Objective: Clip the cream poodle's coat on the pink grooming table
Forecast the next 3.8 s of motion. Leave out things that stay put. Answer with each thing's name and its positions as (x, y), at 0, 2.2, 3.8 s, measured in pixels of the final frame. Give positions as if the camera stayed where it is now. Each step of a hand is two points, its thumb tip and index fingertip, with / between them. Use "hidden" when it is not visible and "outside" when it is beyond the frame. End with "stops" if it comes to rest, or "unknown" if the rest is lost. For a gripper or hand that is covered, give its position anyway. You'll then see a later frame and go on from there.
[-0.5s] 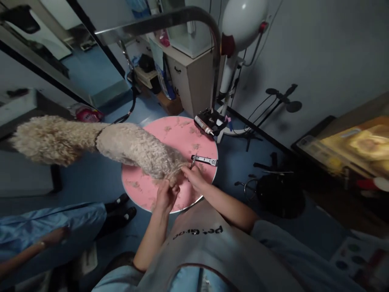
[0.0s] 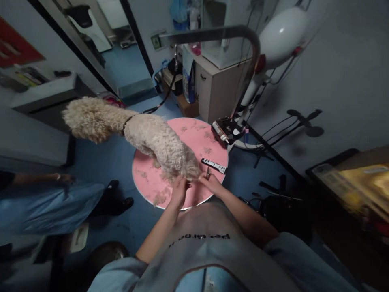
metal grooming scissors: (207, 173) (205, 163) (197, 160)
right hand: (201, 172)/(203, 174) (193, 168)/(196, 172) (188, 169)/(193, 172)

